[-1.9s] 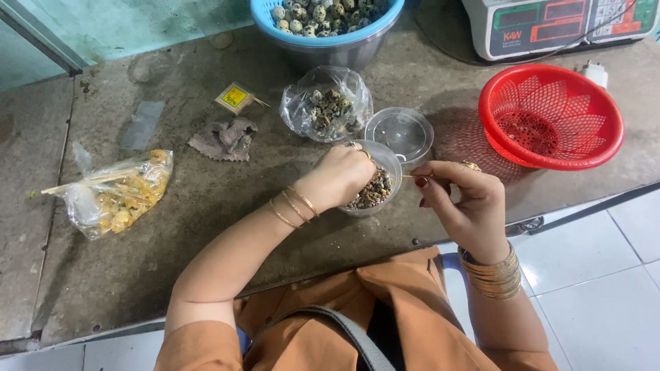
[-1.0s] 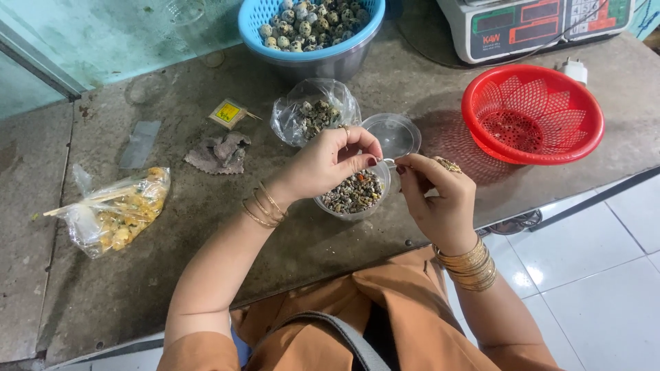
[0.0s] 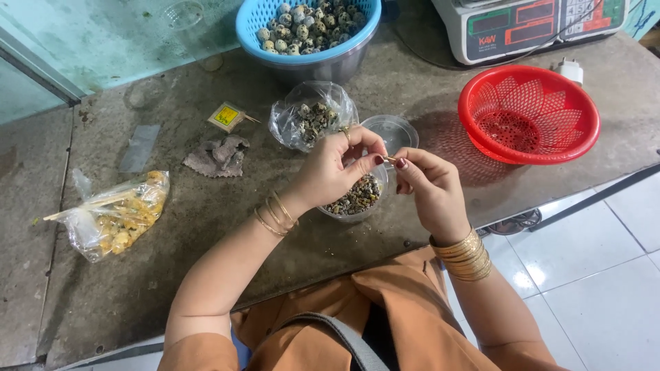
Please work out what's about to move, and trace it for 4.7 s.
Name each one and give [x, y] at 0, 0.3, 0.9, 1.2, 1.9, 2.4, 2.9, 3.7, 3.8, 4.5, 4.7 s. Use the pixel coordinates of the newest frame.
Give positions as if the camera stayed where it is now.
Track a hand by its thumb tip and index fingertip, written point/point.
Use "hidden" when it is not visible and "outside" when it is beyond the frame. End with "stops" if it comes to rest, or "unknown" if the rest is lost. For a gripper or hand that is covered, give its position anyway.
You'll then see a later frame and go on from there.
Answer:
wooden toothpick: [391, 160] [391, 161] [394, 180] [427, 193] [440, 168] [415, 169] [402, 171] [385, 172] [377, 175] hidden hidden
left hand: [382, 156]/[384, 156] [385, 158]/[385, 159] [374, 155]/[377, 156] [385, 212]/[393, 215] [329, 122]/[330, 123] [337, 161]/[343, 163] [351, 168]/[350, 172] [362, 170]/[353, 169] [365, 170]/[356, 171] [353, 170]/[359, 170] [363, 168]/[363, 170]
right hand: [400, 161]/[393, 161] [398, 161]/[392, 162] [401, 179]/[395, 178] [437, 189]/[430, 191] [450, 170]/[444, 167] [427, 171]/[425, 165] [414, 173]/[412, 169] [393, 174]/[388, 167] [389, 177]/[383, 173] [392, 184]/[383, 185] [393, 182]/[386, 181]

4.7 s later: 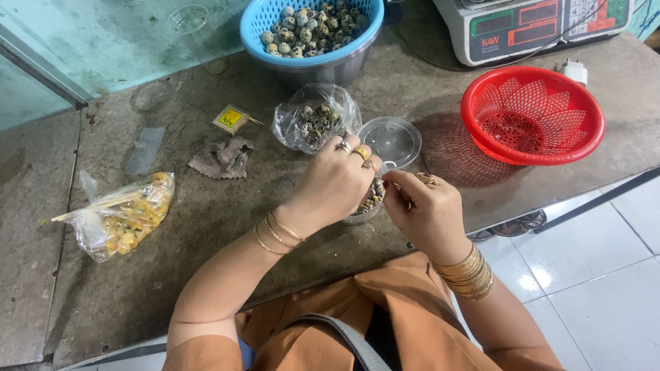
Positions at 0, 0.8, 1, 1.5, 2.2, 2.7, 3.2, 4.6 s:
wooden toothpick: hidden [396, 167] [397, 167] [397, 166] [405, 198] [413, 227] [399, 205] [389, 170]
left hand: [365, 169]/[365, 171] [389, 164]/[392, 158] [391, 165]/[393, 162] [388, 165]/[390, 164] [312, 126]/[314, 126] [345, 168]/[346, 173] [348, 172]/[343, 180] [375, 164]/[375, 166]
right hand: [395, 182]/[388, 181] [407, 169]/[400, 166] [408, 170]/[401, 167] [406, 169]/[398, 167] [449, 322]/[451, 335] [428, 220]/[427, 227] [413, 204]/[408, 203] [403, 173]/[396, 169]

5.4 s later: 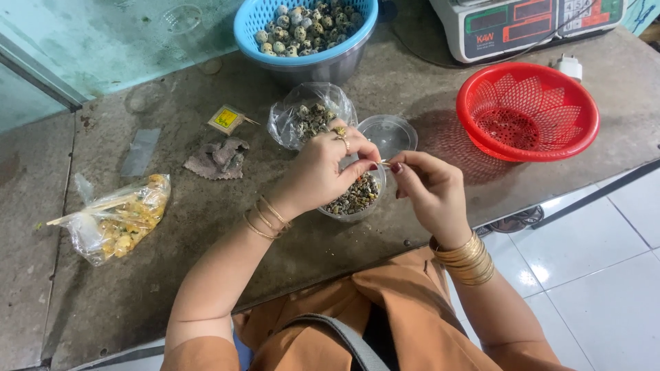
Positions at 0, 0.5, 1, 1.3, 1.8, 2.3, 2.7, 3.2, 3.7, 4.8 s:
wooden toothpick: [386, 163] [382, 162] [385, 163] [394, 244] [389, 216] [386, 193] [384, 175] [381, 163] [379, 171] [390, 161]
tiny snail shell: hidden hidden hidden hidden hidden hidden hidden [368, 164] hidden [386, 160]
left hand: [373, 159]/[376, 161] [373, 161]/[371, 160] [381, 162]/[378, 160] [337, 127]/[339, 126] [314, 134]/[313, 130] [341, 171]/[339, 180] [351, 172]/[351, 175] [363, 163]/[390, 139] [367, 168]/[404, 140] [384, 158]/[385, 156]
right hand: [396, 167]/[391, 166] [393, 165]/[388, 163] [391, 165]/[385, 162] [397, 230]/[399, 252] [422, 271]/[419, 283] [400, 193]/[396, 189] [393, 179]/[390, 172] [399, 165]/[390, 161] [396, 173]/[390, 170] [397, 162]/[389, 160]

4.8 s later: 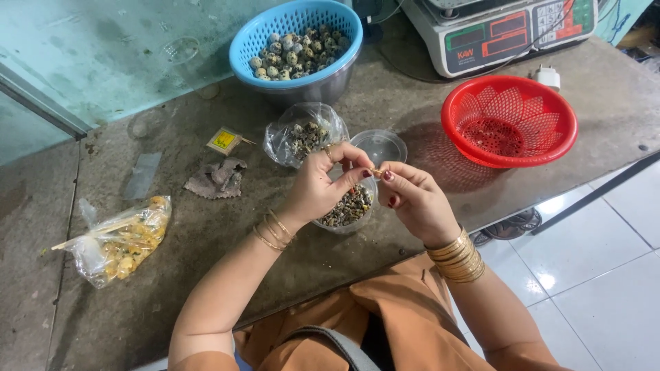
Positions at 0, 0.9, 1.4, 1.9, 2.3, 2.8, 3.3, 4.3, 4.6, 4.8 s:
wooden toothpick: [378, 172] [379, 177] [379, 170] [380, 173] [381, 171] [382, 174] [382, 169] [394, 258] [365, 209] [365, 201]
left hand: [370, 169]/[371, 168] [370, 171]/[372, 170] [369, 170]/[373, 168] [371, 172]/[372, 169] [371, 171]/[371, 169] [371, 170]/[375, 166] [373, 169]/[372, 167] [318, 163]/[320, 166] [323, 189]/[325, 195] [325, 188]/[327, 195]
right hand: [385, 173]/[377, 172] [393, 176]/[385, 174] [387, 172]/[379, 172] [389, 172]/[381, 171] [391, 172]/[386, 172] [391, 175]/[385, 172] [391, 171]/[385, 169] [392, 244]/[388, 248] [377, 206]/[373, 204] [375, 199]/[369, 196]

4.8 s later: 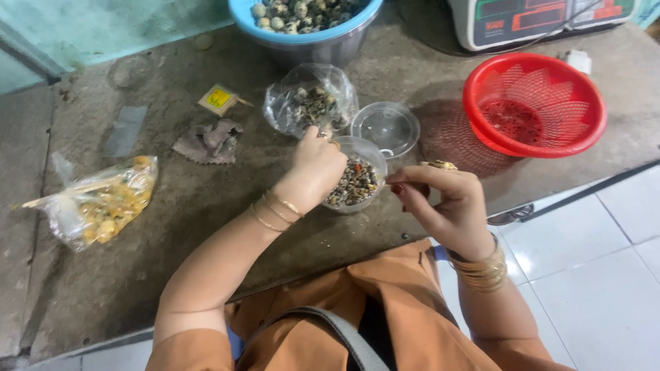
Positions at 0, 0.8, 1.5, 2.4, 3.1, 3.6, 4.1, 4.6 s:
wooden toothpick: [384, 185] [397, 157] [408, 135] [420, 138] [409, 140] [414, 136] [418, 142] [413, 139]
tiny snail shell: hidden hidden [396, 132] [411, 139] stops
left hand: [330, 163]/[331, 171] [252, 190]/[265, 188] [393, 131]/[401, 122] [408, 135]/[412, 133] [414, 137]/[415, 131] [411, 134]/[410, 128] [415, 134]/[417, 134] [412, 140]/[412, 134]
right hand: [395, 185]/[388, 180] [296, 164]/[288, 160] [421, 140]/[416, 132] [435, 143]/[429, 142] [416, 142]/[408, 139] [426, 140]/[421, 136] [428, 141]/[424, 138] [426, 140]/[417, 142]

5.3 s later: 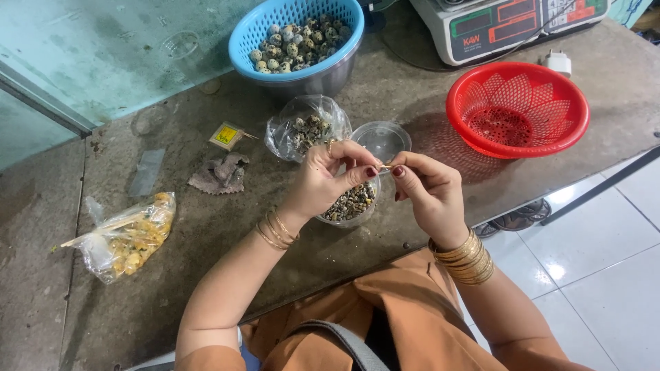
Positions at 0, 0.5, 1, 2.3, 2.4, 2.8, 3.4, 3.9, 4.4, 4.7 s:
wooden toothpick: [387, 168] [385, 172] [415, 164] [389, 164] [388, 165] [385, 167] [371, 172] [372, 173] [379, 166] [377, 170]
tiny snail shell: hidden hidden hidden hidden hidden hidden [358, 173] [363, 175] [372, 165] [367, 164]
left hand: [378, 170]/[377, 163] [379, 173]/[380, 164] [382, 214]/[385, 217] [334, 183]/[335, 188] [337, 184]/[335, 189] [333, 188]/[335, 195] [351, 170]/[357, 170] [359, 170]/[361, 171] [371, 165]/[372, 162] [366, 160]/[368, 157]
right hand: [396, 167]/[390, 166] [395, 170]/[389, 170] [424, 165]/[417, 163] [399, 166]/[396, 161] [398, 166]/[395, 162] [394, 168]/[392, 162] [386, 173]/[381, 170] [386, 173]/[379, 171] [385, 165]/[378, 166] [387, 172]/[379, 171]

